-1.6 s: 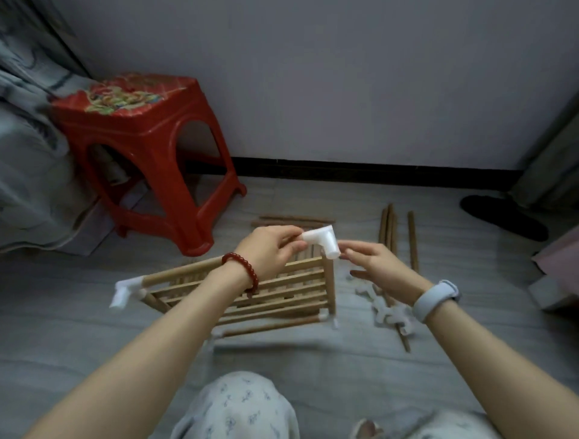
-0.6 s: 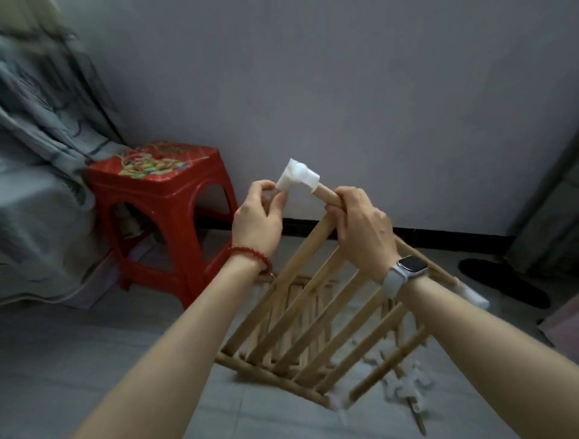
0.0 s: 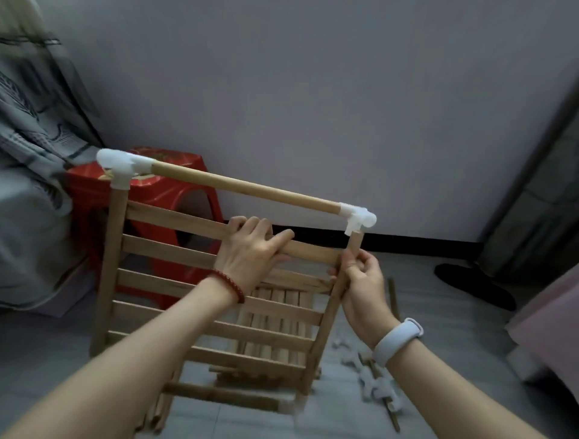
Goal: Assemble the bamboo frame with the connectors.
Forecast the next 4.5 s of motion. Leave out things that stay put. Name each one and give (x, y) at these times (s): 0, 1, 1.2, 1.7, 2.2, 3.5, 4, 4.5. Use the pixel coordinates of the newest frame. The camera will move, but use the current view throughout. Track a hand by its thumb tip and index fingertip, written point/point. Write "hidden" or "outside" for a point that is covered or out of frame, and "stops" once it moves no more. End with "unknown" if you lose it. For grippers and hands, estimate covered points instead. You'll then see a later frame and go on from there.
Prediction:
slatted bamboo shelf panel: (217, 291) (267, 370) (266, 378) (270, 360) (229, 367) (250, 414) stops
bamboo rod with white end connectors: (244, 188) (314, 333) (317, 339) (320, 339) (319, 350) (368, 435) outside outside
left hand: (286, 255)/(282, 236) (302, 380)/(313, 367) (306, 382)/(320, 369) (315, 381)/(306, 384) (302, 351)/(300, 352) (376, 413)/(351, 415) (372, 405)/(348, 426) (371, 408)/(337, 406)
right hand: (342, 252)/(342, 246) (328, 386)/(333, 399) (330, 383)/(333, 399) (331, 342)/(322, 357) (324, 313)/(313, 339) (372, 376)/(361, 379) stops

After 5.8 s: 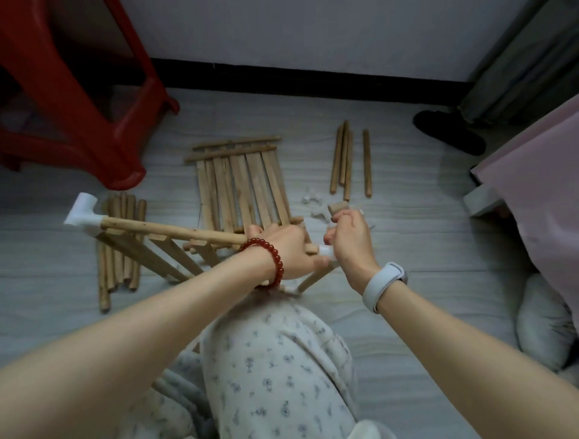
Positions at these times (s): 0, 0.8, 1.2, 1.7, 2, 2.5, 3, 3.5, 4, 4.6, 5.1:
slatted bamboo shelf panel: (199, 253) (198, 238) (203, 228) (205, 233) (207, 226) (208, 228) (204, 227) (203, 227) (197, 235) (185, 238) (182, 239)
bamboo rod with white end connectors: (317, 274) (316, 263) (317, 257) (310, 265) (307, 263) (309, 266) (309, 257) (309, 259) (309, 255) (288, 246) (294, 254)
left hand: (329, 248)/(305, 255) (318, 224)/(294, 215) (306, 210)/(292, 205) (299, 203)/(285, 202) (300, 198)/(290, 199) (300, 196)/(288, 198) (300, 200)/(287, 202) (298, 200)/(283, 204) (296, 206)/(282, 209) (279, 202)/(272, 205) (279, 205)/(269, 210)
right hand: (344, 217)/(331, 217) (334, 193)/(331, 223) (337, 189)/(331, 219) (317, 203)/(322, 230) (304, 225)/(312, 212) (311, 242)/(319, 243) (325, 244)/(320, 215) (322, 223)/(335, 223) (323, 222)/(327, 224) (292, 186)/(304, 218) (305, 222)/(302, 210)

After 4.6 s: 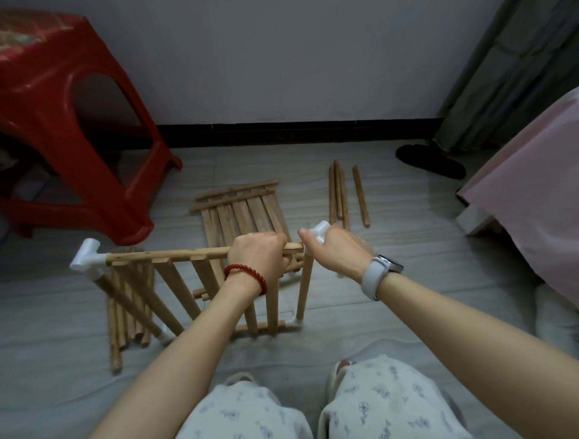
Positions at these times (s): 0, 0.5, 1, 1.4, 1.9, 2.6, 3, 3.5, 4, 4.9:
slatted bamboo shelf panel: (208, 285) (206, 286) (204, 294) (201, 294) (198, 294) (195, 300) (191, 309) (195, 303) (195, 306) (176, 258)
bamboo rod with white end connectors: (305, 282) (311, 290) (312, 293) (310, 293) (307, 294) (305, 297) (306, 301) (303, 301) (306, 298) (277, 148)
left hand: (291, 242)/(285, 246) (291, 245)/(283, 251) (286, 261)/(274, 266) (294, 258)/(281, 261) (295, 255)/(287, 256) (299, 249)/(284, 276) (310, 259)/(288, 282) (301, 261)/(288, 275) (299, 258)/(291, 276) (272, 146)/(248, 164)
right hand: (302, 227)/(316, 254) (317, 258)/(312, 247) (321, 269)/(315, 257) (321, 266)/(315, 253) (322, 268)/(316, 256) (326, 272)/(311, 262) (312, 281)/(306, 268) (301, 278)/(303, 264) (302, 272)/(303, 261) (277, 103)/(258, 141)

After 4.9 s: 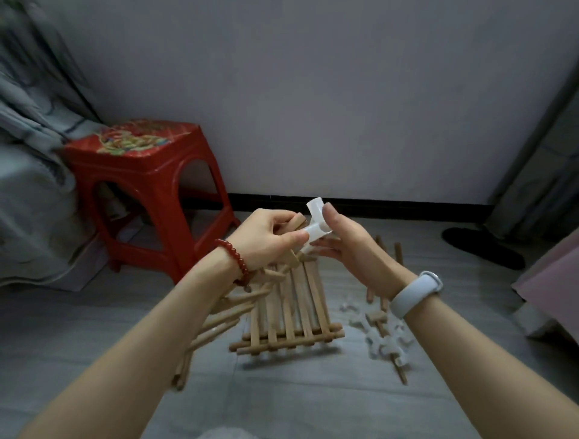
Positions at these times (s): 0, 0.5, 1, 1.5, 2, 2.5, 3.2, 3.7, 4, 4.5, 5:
slatted bamboo shelf panel: (231, 306) (266, 284) (276, 327) (278, 334) (286, 341) (299, 335) (298, 332) (299, 333) (297, 335) (291, 345) (285, 346)
bamboo rod with white end connectors: (314, 234) (317, 253) (334, 315) (340, 317) (347, 322) (366, 334) (364, 338) (364, 338) (361, 341) (356, 350) (354, 342)
left hand: (311, 232)/(292, 242) (316, 303)/(318, 295) (323, 376)/(330, 369) (313, 352)/(309, 317) (312, 279)/(304, 272) (344, 286)/(334, 282) (343, 282)/(331, 280) (342, 284)/(335, 279) (333, 282)/(324, 283) (326, 289)/(323, 281) outside/(331, 427)
right hand: (316, 207)/(301, 226) (318, 290)/(317, 285) (340, 353)/(336, 362) (347, 355)/(352, 362) (362, 368)/(367, 373) (360, 268)/(352, 280) (354, 274)/(350, 281) (356, 269)/(346, 280) (353, 270)/(346, 280) (353, 376)/(353, 374) (358, 383)/(356, 366)

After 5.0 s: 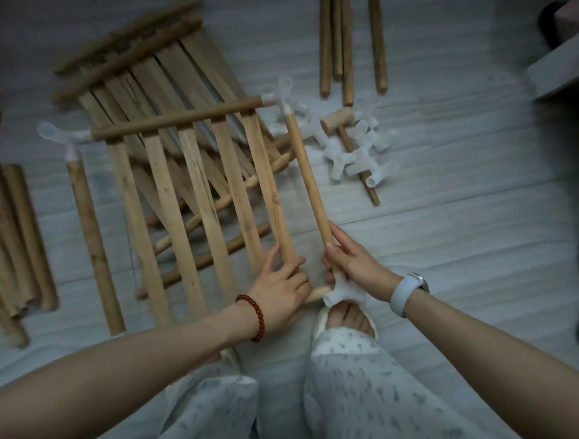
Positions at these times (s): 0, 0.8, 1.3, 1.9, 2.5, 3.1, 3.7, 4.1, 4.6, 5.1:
slatted bamboo shelf panel: (201, 217) (196, 212) (203, 208) (199, 210) (180, 207) (166, 209) (169, 218) (176, 232) (177, 213) (184, 212)
bamboo rod with white end connectors: (311, 186) (305, 176) (302, 169) (302, 170) (283, 165) (274, 168) (273, 172) (280, 191) (278, 197) (289, 195)
left hand: (294, 323)/(291, 297) (297, 291)/(293, 280) (312, 276)/(300, 274) (303, 278)/(295, 272) (318, 272)/(284, 266) (298, 278)/(264, 277) (307, 278)/(280, 275) (213, 133)/(203, 109) (203, 92)/(207, 96) (215, 94)/(218, 101)
right hand: (322, 244)/(316, 220) (324, 248)/(325, 253) (323, 241)/(325, 246) (325, 241)/(325, 246) (303, 232)/(302, 241) (291, 236)/(294, 248) (292, 241)/(288, 245) (284, 145)/(287, 143) (218, 74)/(223, 88) (230, 78)/(232, 86)

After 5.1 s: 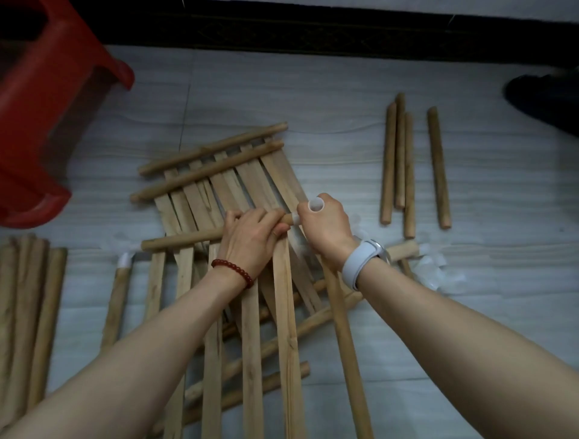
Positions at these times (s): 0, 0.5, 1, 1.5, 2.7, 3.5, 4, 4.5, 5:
slatted bamboo shelf panel: (222, 344) (224, 346) (229, 347) (212, 355) (196, 349) (196, 325) (198, 326) (193, 316) hidden
bamboo rod with white end connectors: (346, 344) (350, 339) (359, 342) (408, 342) (378, 337) (356, 289) (341, 291) (329, 277) hidden
left hand: (284, 220)/(282, 220) (287, 225)/(288, 224) (291, 228)/(289, 227) (272, 223)/(271, 218) outside outside/(309, 427) outside/(314, 408) outside unknown
right hand: (301, 204)/(300, 211) (308, 211)/(309, 218) (313, 210)/(313, 220) (367, 211)/(371, 219) (357, 391)/(360, 407) (352, 328)/(349, 343) (340, 329)/(337, 344) (322, 326)/(320, 340) unknown

